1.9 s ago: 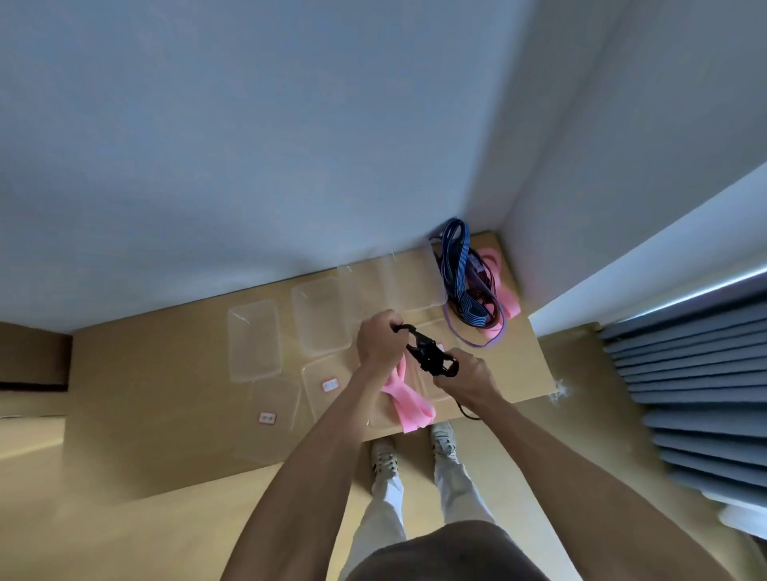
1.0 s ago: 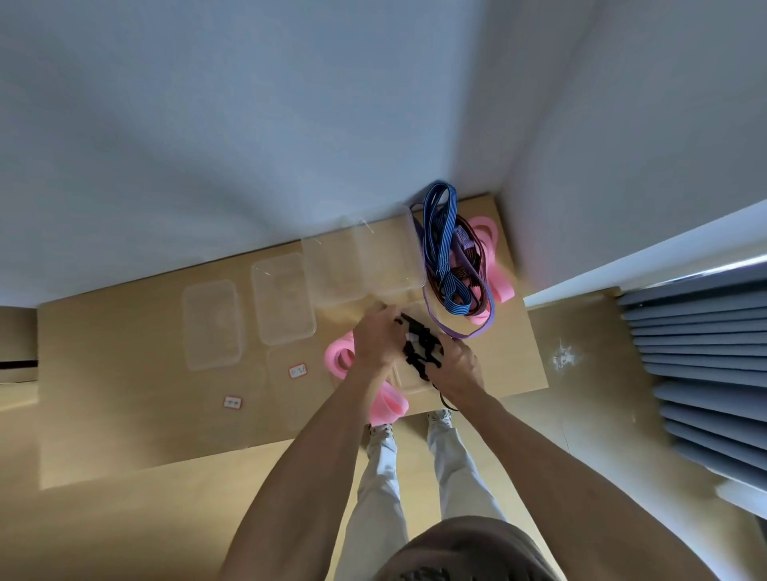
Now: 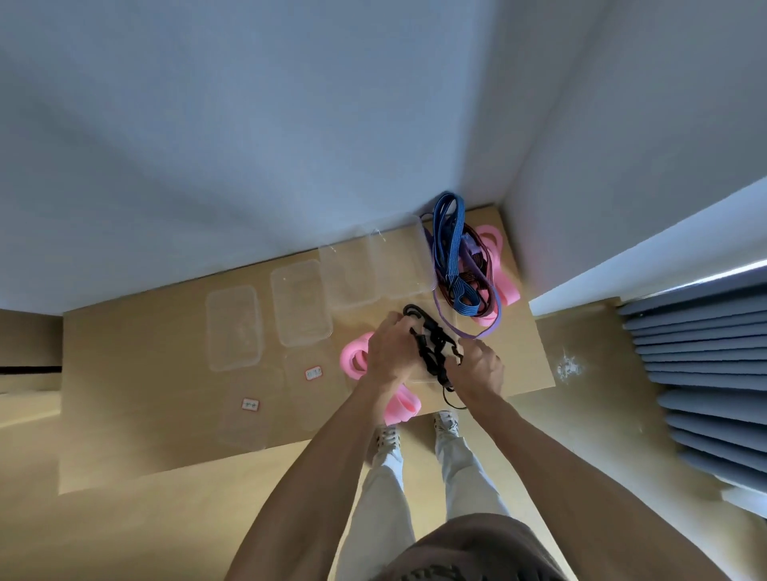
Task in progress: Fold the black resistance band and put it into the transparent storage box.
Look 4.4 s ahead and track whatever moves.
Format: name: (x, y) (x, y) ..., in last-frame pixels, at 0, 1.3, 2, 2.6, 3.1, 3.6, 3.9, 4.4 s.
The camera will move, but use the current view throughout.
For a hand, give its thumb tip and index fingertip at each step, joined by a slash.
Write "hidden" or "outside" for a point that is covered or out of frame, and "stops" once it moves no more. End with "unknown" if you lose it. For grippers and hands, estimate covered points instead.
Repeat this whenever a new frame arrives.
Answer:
left hand: (410, 332)/(416, 330) outside outside outside outside outside outside outside
right hand: (456, 360)/(462, 350) outside outside outside outside outside outside outside

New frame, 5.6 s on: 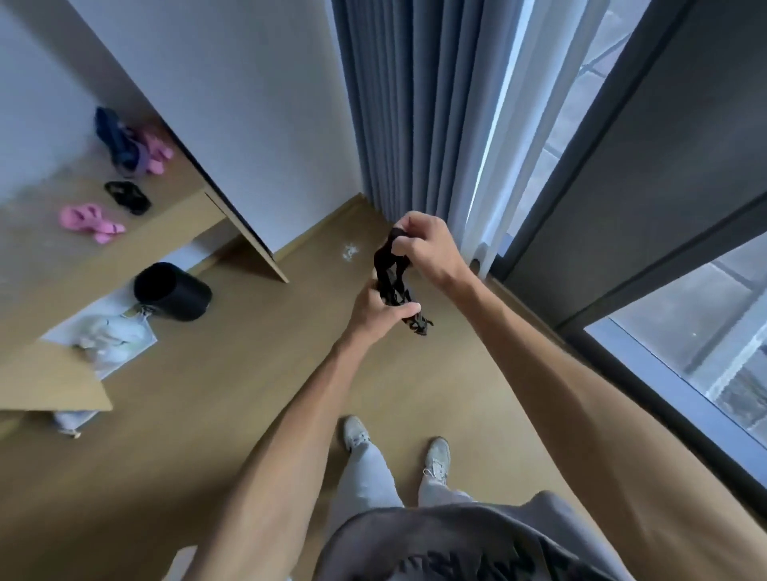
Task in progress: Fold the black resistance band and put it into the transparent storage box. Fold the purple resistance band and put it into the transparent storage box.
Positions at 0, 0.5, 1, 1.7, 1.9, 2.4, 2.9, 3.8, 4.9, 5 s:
black resistance band: (393, 279) (267, 305) (102, 299) (41, 213) (51, 200) (70, 167) (93, 173) (101, 171) stops
purple resistance band: (138, 156) (138, 156) (138, 156) (138, 156) (138, 156) (138, 156) (138, 156) (138, 156) (90, 113) (81, 100)
blue striped resistance band: (116, 138) (116, 138) (116, 138) (116, 138) (116, 138) (116, 138) (116, 138) (116, 138) (98, 127) (92, 121)
left hand: (419, 308)/(402, 290) (256, 335)/(259, 337) (101, 293)/(101, 285) (40, 217)/(38, 223) (47, 190)/(53, 203) (74, 173)/(69, 177) (87, 175)/(91, 179) (84, 155)/(94, 157) (80, 123)/(80, 116) (82, 108)/(71, 93)
right hand: (398, 248)/(401, 246) (325, 264)/(327, 264) (106, 315)/(107, 297) (41, 222)/(58, 221) (49, 215)/(66, 210) (82, 182)/(88, 170) (105, 183)/(114, 171) (115, 151)/(122, 136) (67, 88)/(71, 93) (48, 67)/(53, 77)

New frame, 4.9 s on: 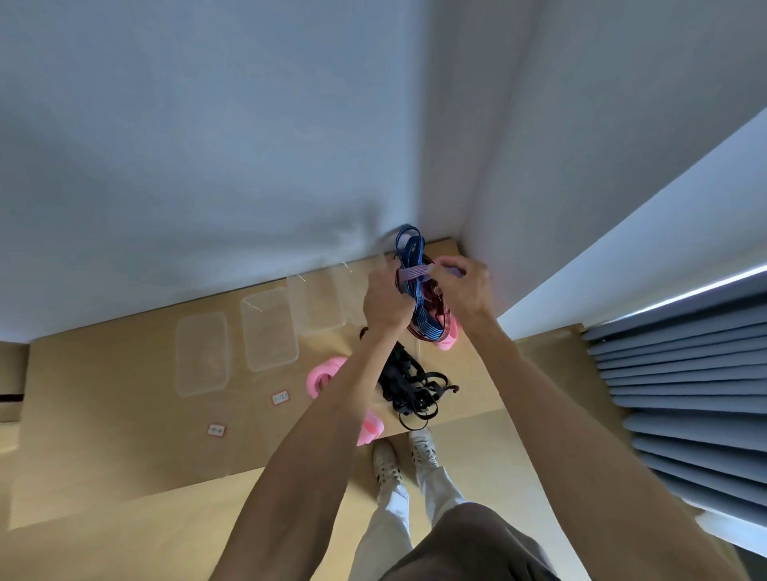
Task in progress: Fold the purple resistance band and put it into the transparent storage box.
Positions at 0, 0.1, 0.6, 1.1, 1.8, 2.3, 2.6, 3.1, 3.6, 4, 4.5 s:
purple resistance band: (419, 272) (426, 267) (441, 197) (426, 223) (445, 172) (495, 214) (472, 254) (479, 287) (473, 282) (505, 222) (509, 150)
blue striped resistance band: (416, 287) (423, 295) (421, 311) (408, 312) (408, 312) (408, 319) (406, 323) (403, 323) (411, 303) (407, 275) (409, 282)
dark red resistance band: (436, 305) (436, 305) (436, 305) (436, 305) (436, 305) (418, 280) (419, 282) (422, 280) (426, 288) (429, 299) (429, 299)
left hand: (404, 290)/(403, 271) (425, 283)/(415, 246) (443, 251)/(433, 254) (410, 221)/(425, 215) (420, 193)/(416, 166) (437, 326)/(427, 302) (416, 330)/(422, 310) (427, 321)/(431, 310) (403, 282)/(414, 274) (400, 262)/(398, 256) (451, 296)/(451, 290)
right hand: (433, 269)/(429, 269) (436, 250)/(428, 256) (466, 174)/(455, 156) (441, 240)/(451, 202) (431, 194)/(432, 194) (471, 229)/(467, 236) (454, 271)/(450, 280) (473, 301)/(472, 301) (466, 294)/(469, 298) (488, 236)/(495, 251) (483, 165)/(495, 176)

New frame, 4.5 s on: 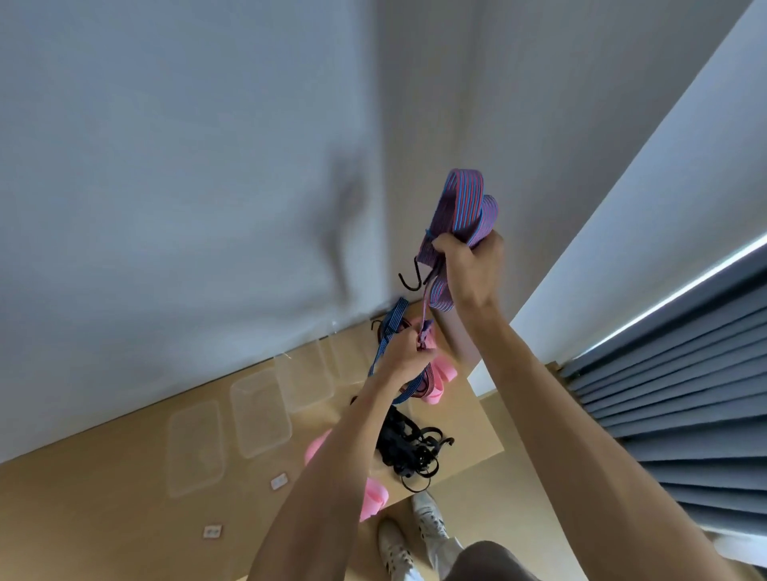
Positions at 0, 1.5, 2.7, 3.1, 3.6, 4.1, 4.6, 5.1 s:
purple resistance band: (457, 228) (433, 314) (347, 352) (244, 431) (160, 523) (166, 559) (163, 541) (167, 545)
left hand: (432, 350)/(431, 345) (394, 352)/(398, 350) (288, 388)/(297, 374) (167, 402)/(191, 407) (126, 493)/(112, 486) (128, 563)/(121, 538) (141, 554)/(134, 533) (116, 560)/(124, 551)
right hand: (438, 244)/(449, 251) (433, 332)/(436, 329) (338, 373)/(341, 380) (213, 462)/(228, 421) (114, 557)/(138, 513) outside/(154, 563) (161, 556)/(169, 540) (167, 565)/(184, 532)

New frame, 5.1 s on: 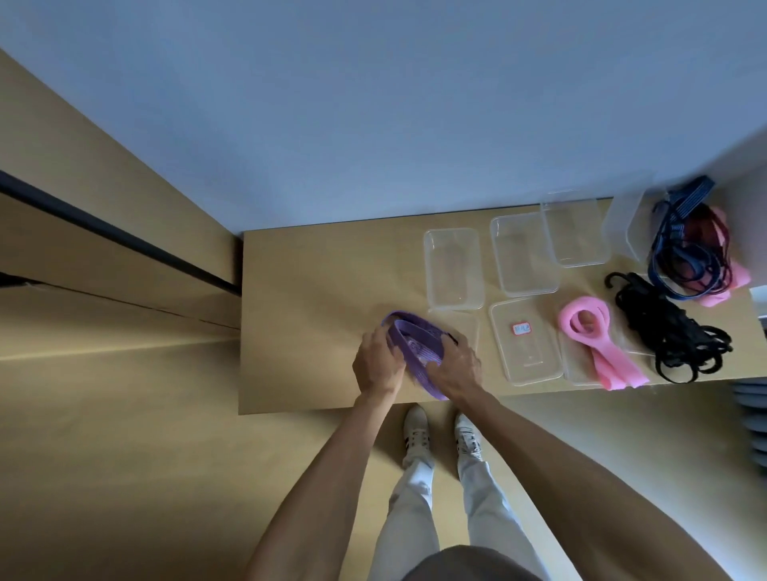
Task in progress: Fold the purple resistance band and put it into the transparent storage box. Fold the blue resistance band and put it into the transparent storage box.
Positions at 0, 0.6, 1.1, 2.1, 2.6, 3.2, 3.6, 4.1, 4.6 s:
blue striped resistance band: (683, 242) (683, 242) (683, 242) (684, 235) (687, 236) (697, 226) outside outside outside
transparent storage box: (630, 222) (630, 222) (630, 222) (630, 222) (630, 222) (628, 227) (613, 232) stops
left hand: (390, 345)/(391, 340) (458, 270)/(460, 248) (647, 257)/(656, 223) (714, 259)/(697, 264) (713, 259)/(706, 248) (651, 233)/(636, 229) (672, 220)/(652, 207) outside outside
right hand: (434, 364)/(439, 343) (500, 290)/(509, 254) (713, 286)/(719, 246) (732, 278)/(709, 263) (739, 251)/(729, 247) (756, 240)/(742, 225) outside outside outside

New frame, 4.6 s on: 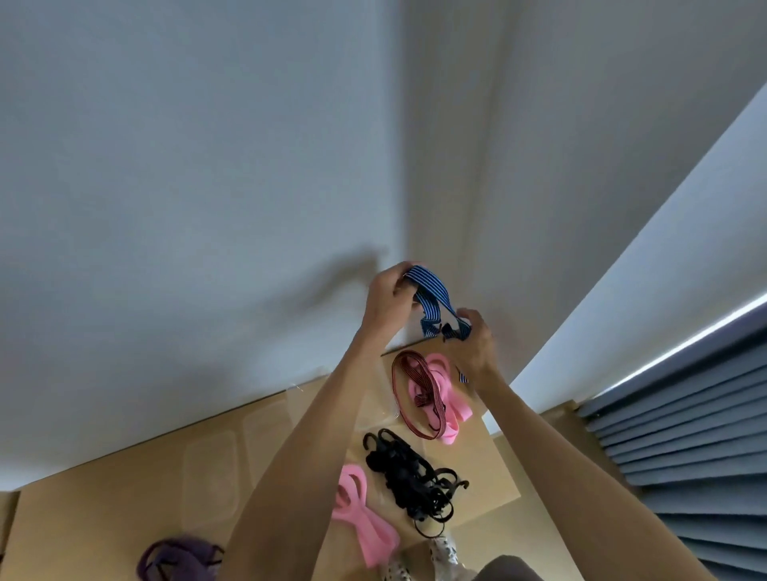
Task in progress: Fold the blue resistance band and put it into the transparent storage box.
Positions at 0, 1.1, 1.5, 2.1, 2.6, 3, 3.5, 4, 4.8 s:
blue striped resistance band: (431, 301) (413, 330) (424, 346) (381, 352) (367, 391) (384, 426) (347, 489) outside outside
left hand: (407, 286)/(426, 276) (425, 363)/(429, 362) (437, 359)/(445, 355) (386, 310)/(407, 306) (359, 306)/(373, 291) (352, 356)/(340, 331) (352, 506)/(354, 504) outside/(219, 578) outside
right hand: (452, 343)/(456, 315) (409, 286)/(416, 281) (459, 290)/(456, 275) (449, 318)/(454, 303) (345, 376)/(351, 359) (353, 403)/(366, 396) (319, 468)/(336, 432) (188, 579)/(206, 547) outside/(140, 562)

